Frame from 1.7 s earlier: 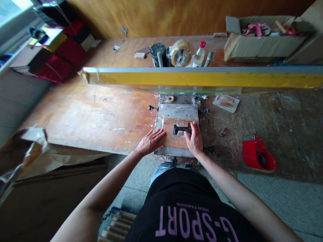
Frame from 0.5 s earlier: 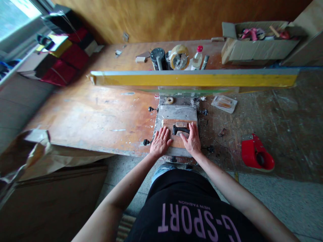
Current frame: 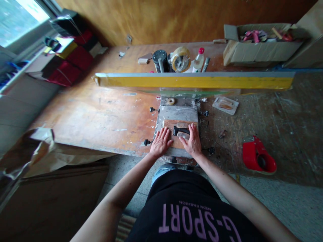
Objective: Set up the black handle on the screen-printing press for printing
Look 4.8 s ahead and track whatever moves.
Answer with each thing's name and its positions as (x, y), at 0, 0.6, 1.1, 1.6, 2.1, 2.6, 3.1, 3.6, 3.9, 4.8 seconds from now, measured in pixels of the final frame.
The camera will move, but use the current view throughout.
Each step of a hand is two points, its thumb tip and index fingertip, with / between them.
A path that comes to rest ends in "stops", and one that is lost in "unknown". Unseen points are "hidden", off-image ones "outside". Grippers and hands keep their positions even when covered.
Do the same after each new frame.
red tape dispenser: (258, 156) (258, 156) (258, 156) (258, 156) (260, 152) (234, 177) (229, 174) (247, 163) (251, 152) (264, 151)
strip of clear tape: hidden hidden hidden hidden hidden hidden (196, 149) (200, 147) (223, 147) (203, 144)
left hand: (172, 142)/(169, 131) (172, 126)/(170, 117) (169, 147)/(168, 135) (162, 162)/(163, 150) (178, 148)/(180, 144) (213, 153)/(212, 157) (195, 143)/(190, 145) (178, 141)/(175, 139) (218, 158)/(220, 157) (196, 140)/(189, 137)
right hand: (180, 138)/(190, 125) (182, 137)/(191, 125) (183, 136)/(192, 124) (219, 142)/(222, 133) (248, 155)/(262, 146) (247, 197)/(231, 162) (243, 194)/(228, 159) (252, 176)/(244, 152) (245, 162)/(246, 144) (215, 137)/(199, 129)

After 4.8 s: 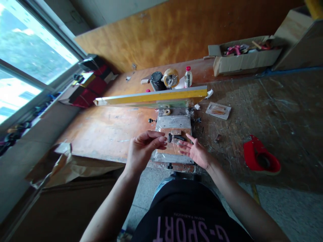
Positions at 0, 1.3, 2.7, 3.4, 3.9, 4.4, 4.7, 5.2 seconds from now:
red tape dispenser: (260, 157) (260, 157) (260, 157) (260, 157) (256, 150) (210, 167) (204, 167) (213, 166)
strip of clear tape: (172, 142) (162, 128) (160, 129) (164, 128) hidden hidden hidden hidden
left hand: (165, 139)/(162, 137) (155, 136)/(151, 134) (153, 138)/(145, 131) (161, 150)/(157, 141) (169, 144)/(170, 140) (184, 148)/(188, 153) (180, 149)/(179, 154) (151, 141)/(151, 144)

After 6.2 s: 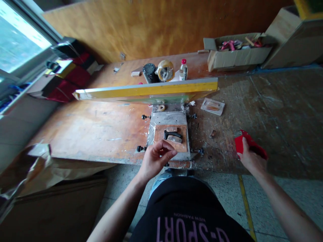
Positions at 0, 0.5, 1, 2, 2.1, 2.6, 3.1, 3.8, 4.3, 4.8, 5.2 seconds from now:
red tape dispenser: (249, 146) (249, 149) (249, 149) (249, 149) (249, 149) (249, 149) (249, 149) (249, 149) (250, 146) (253, 137) (246, 101)
strip of clear tape: (179, 155) (175, 149) (159, 148) (159, 152) (159, 152) (159, 153) (159, 153) hidden hidden hidden hidden
left hand: (176, 153)/(171, 154) (169, 147)/(164, 148) (152, 144)/(149, 143) (163, 146)/(156, 135) (167, 148)/(159, 137) (161, 138)/(151, 130) (159, 137)/(148, 131) (168, 167)/(168, 153) (159, 158)/(163, 153) (202, 139)/(203, 138) (211, 118)/(211, 117)
right hand: (240, 150)/(246, 140) (180, 160)/(175, 150) (166, 157)/(162, 153) (171, 162)/(166, 156) (172, 163)/(167, 156) (174, 166)/(169, 156) (176, 168)/(170, 157) (213, 149)/(212, 144) (242, 153)/(249, 142) (252, 147)/(248, 131) (248, 108)/(243, 96)

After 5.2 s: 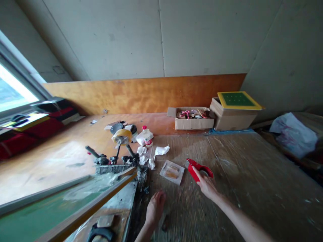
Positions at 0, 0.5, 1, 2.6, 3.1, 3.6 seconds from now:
red tape dispenser: (199, 171) (192, 123) (184, 110) (187, 113) stops
clear plastic blister pack: (172, 172) (172, 172) (172, 172) (201, 108) (198, 113) hidden
left hand: (162, 197)/(164, 194) (163, 191)/(164, 185) (162, 191)/(164, 184) unknown
right hand: (200, 182)/(193, 167) (189, 129)/(189, 120) (181, 114)/(182, 111) (196, 109)/(202, 106) (196, 112)/(198, 110) (193, 119)/(195, 116)

